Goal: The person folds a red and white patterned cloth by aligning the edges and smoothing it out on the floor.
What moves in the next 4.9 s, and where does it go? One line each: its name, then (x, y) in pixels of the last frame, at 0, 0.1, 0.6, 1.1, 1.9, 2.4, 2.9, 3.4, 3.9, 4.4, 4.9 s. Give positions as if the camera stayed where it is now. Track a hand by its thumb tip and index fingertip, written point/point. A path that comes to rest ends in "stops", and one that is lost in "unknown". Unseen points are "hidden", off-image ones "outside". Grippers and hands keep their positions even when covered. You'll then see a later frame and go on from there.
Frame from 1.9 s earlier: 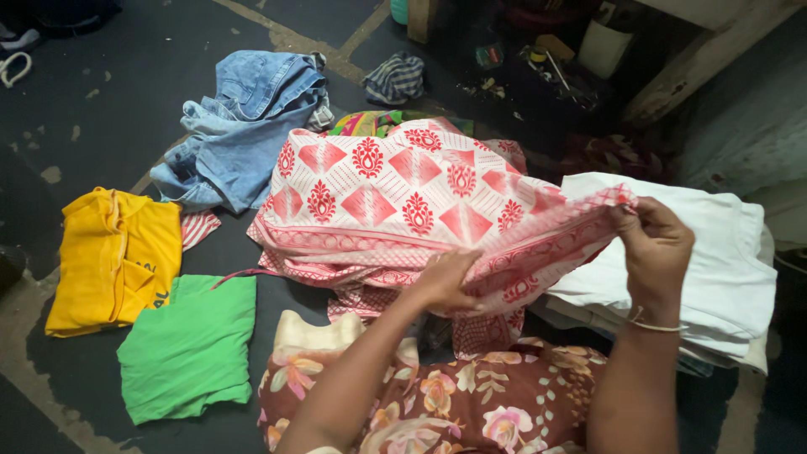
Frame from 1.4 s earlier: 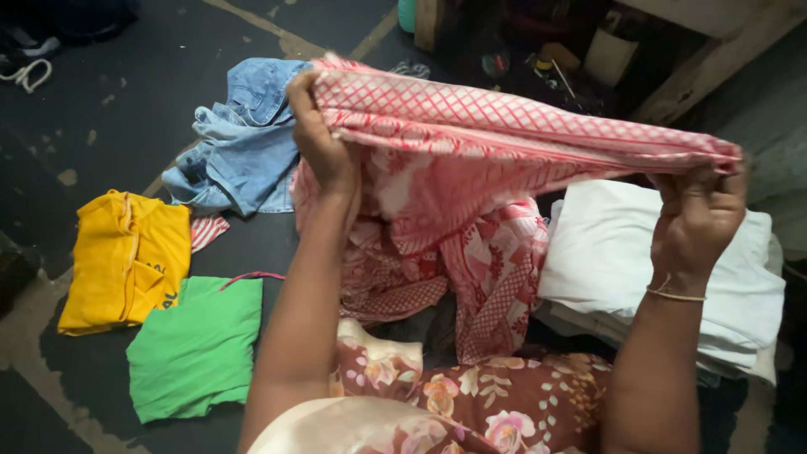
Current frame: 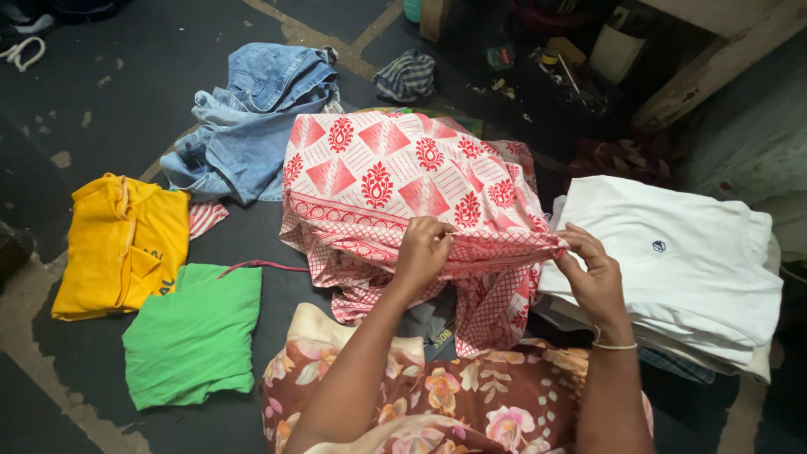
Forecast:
left hand: (450, 240)/(453, 234) (453, 242)/(455, 232) (429, 233)/(430, 225) (445, 251)/(448, 243) (472, 288)/(464, 291) (439, 272)/(437, 265) (460, 272)/(468, 248) (425, 224)/(423, 210) (397, 259)/(395, 239) (365, 208)/(362, 196) (384, 245)/(392, 231)
right hand: (557, 255)/(553, 243) (560, 251)/(556, 238) (565, 245)/(562, 232) (569, 246)/(567, 235) (580, 241)/(582, 229) (582, 246)/(582, 233) (577, 252)/(575, 241) (601, 239)/(603, 229) (609, 236)/(612, 229) (626, 236)/(631, 227) (631, 234)/(636, 226)

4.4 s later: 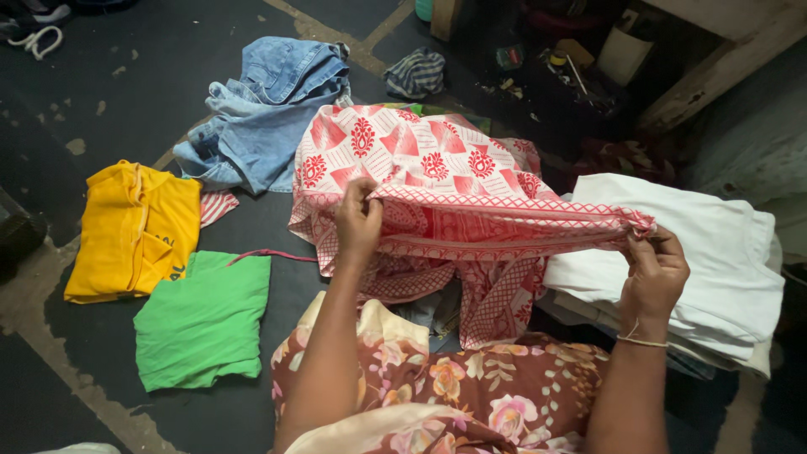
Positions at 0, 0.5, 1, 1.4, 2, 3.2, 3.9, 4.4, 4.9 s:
red and white patterned cloth: (435, 212) (433, 212) (430, 212) (431, 209) (430, 211) (439, 210) (443, 209) (429, 210) (464, 224)
left hand: (377, 198)/(375, 186) (394, 237)/(401, 223) (401, 250)/(392, 247) (408, 236)/(401, 238) (418, 269)/(411, 224) (403, 236)/(404, 220) (431, 232)/(442, 221) (509, 256)/(521, 233) (434, 248)/(427, 193)
right hand: (636, 234)/(640, 225) (640, 232)/(646, 224) (643, 235)/(650, 228) (640, 238)/(646, 227) (639, 240)/(647, 229) (669, 236)/(680, 225) (670, 241)/(678, 228) (528, 260)/(518, 250) (626, 248)/(621, 239)

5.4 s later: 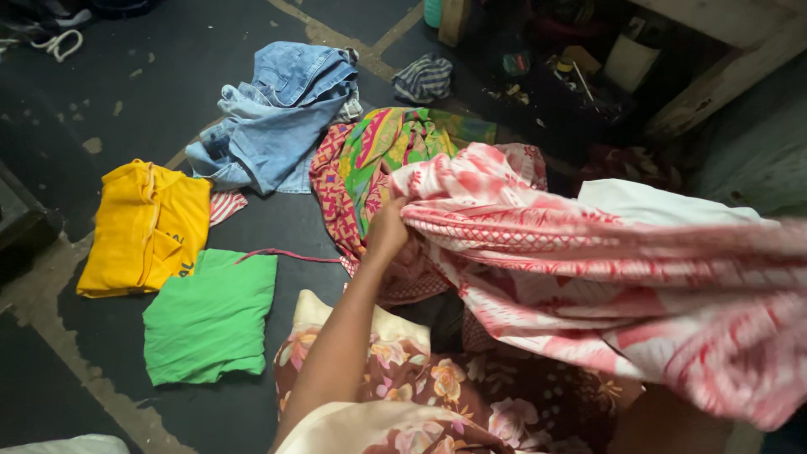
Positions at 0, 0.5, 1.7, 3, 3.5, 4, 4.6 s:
red and white patterned cloth: (567, 265) (506, 172) (469, 216) (470, 220) (474, 221) (491, 223) (427, 212)
left hand: (398, 214)/(405, 201) (276, 98)/(285, 80) (491, 279)/(496, 225) (465, 235)/(478, 213) (505, 248)/(509, 233) (407, 209)/(415, 187) (284, 142)/(277, 113)
right hand: (675, 219)/(672, 215) (769, 205)/(771, 186) (639, 233)/(637, 226) (541, 262)/(531, 219) (503, 267)/(494, 243) (576, 234)/(566, 218) (520, 256)/(518, 217)

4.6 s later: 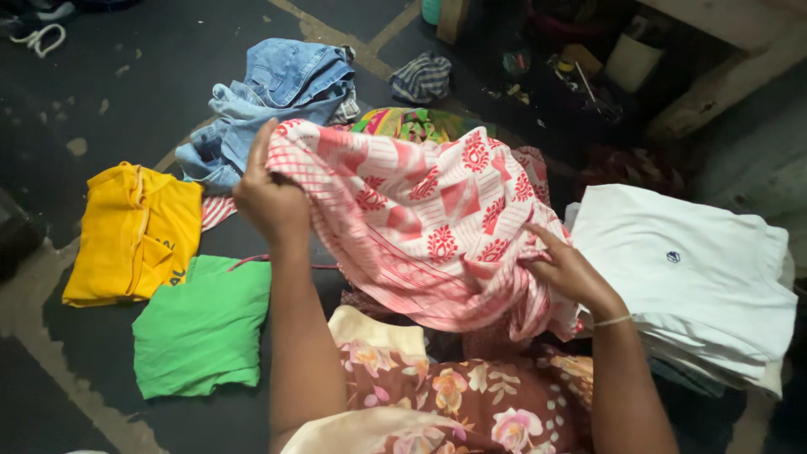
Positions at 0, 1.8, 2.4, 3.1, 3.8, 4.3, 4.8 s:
red and white patterned cloth: (429, 224) (404, 164) (441, 195) (445, 204) (457, 199) (526, 204) (548, 209)
left hand: (282, 154)/(274, 125) outside (468, 212)/(478, 206) (472, 248)/(488, 242) (484, 240)/(487, 177) (440, 220)/(460, 181) (325, 185)/(331, 176)
right hand: (524, 268)/(522, 227) (409, 276)/(388, 250) (488, 259)/(494, 241) (519, 251)/(527, 207) (574, 192)/(567, 180) (713, 169)/(708, 165) outside/(805, 207)

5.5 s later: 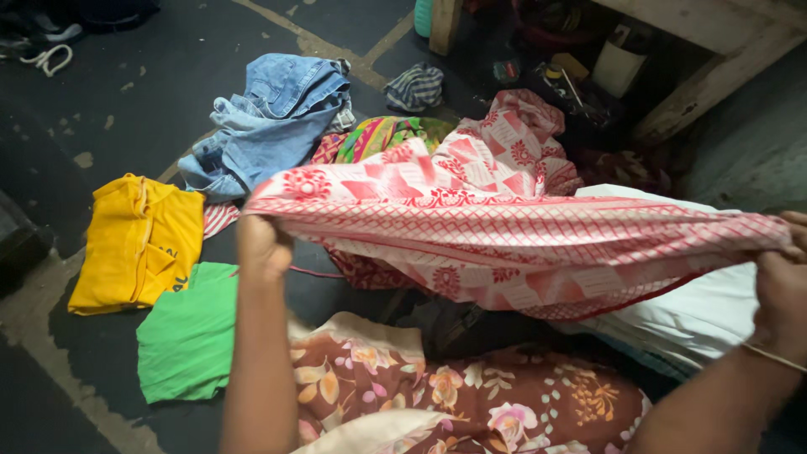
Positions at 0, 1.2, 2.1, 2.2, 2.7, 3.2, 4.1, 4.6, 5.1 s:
red and white patterned cloth: (511, 227) (480, 144) (427, 169) (424, 170) (390, 201) (368, 256) (389, 219) (434, 197) (440, 195)
left hand: (268, 186)/(281, 177) (136, 67)/(151, 47) (422, 230)/(425, 200) (383, 214)/(381, 188) (197, 231)/(162, 217) (114, 222)/(101, 211) (59, 258)/(40, 257) (362, 208)/(354, 189) (455, 241)/(464, 187)
right hand: (757, 257)/(766, 230) (778, 245)/(785, 223) (430, 262)/(437, 221) (428, 272)/(431, 245) (456, 262)/(448, 247) (436, 348)/(433, 330) (547, 264)/(541, 252) (446, 273)/(458, 212) (483, 233)/(481, 214)

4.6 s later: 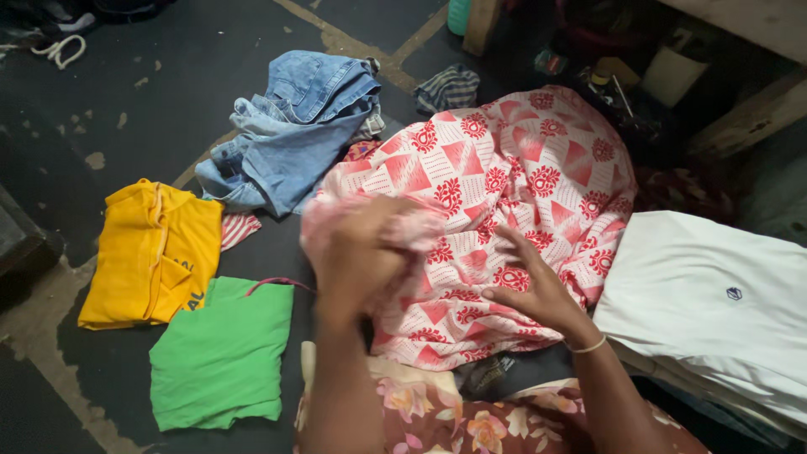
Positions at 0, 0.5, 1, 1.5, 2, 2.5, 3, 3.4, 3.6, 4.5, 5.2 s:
red and white patterned cloth: (485, 221) (490, 218) (537, 230) (556, 229) (562, 241) (555, 235) (547, 235) (507, 229) (513, 233) (547, 239) (457, 256)
left hand: (405, 229)/(397, 208) (509, 272)/(525, 216) (416, 223)/(422, 207) (393, 211)/(395, 195) (399, 248)/(408, 232) (353, 196)/(355, 176) (356, 197)/(341, 176) (525, 280)/(532, 221) (474, 245)/(489, 210) (364, 221)/(367, 212) (280, 187)/(263, 175)
right hand: (488, 298)/(503, 231) (533, 258)/(533, 239) (713, 214)/(731, 246) (802, 221)/outside (806, 237)/outside (793, 227)/(806, 223) (774, 234)/(790, 235) (609, 271)/(591, 246) (651, 278)/(642, 255) (760, 255)/(789, 266) (732, 346)/(710, 334)

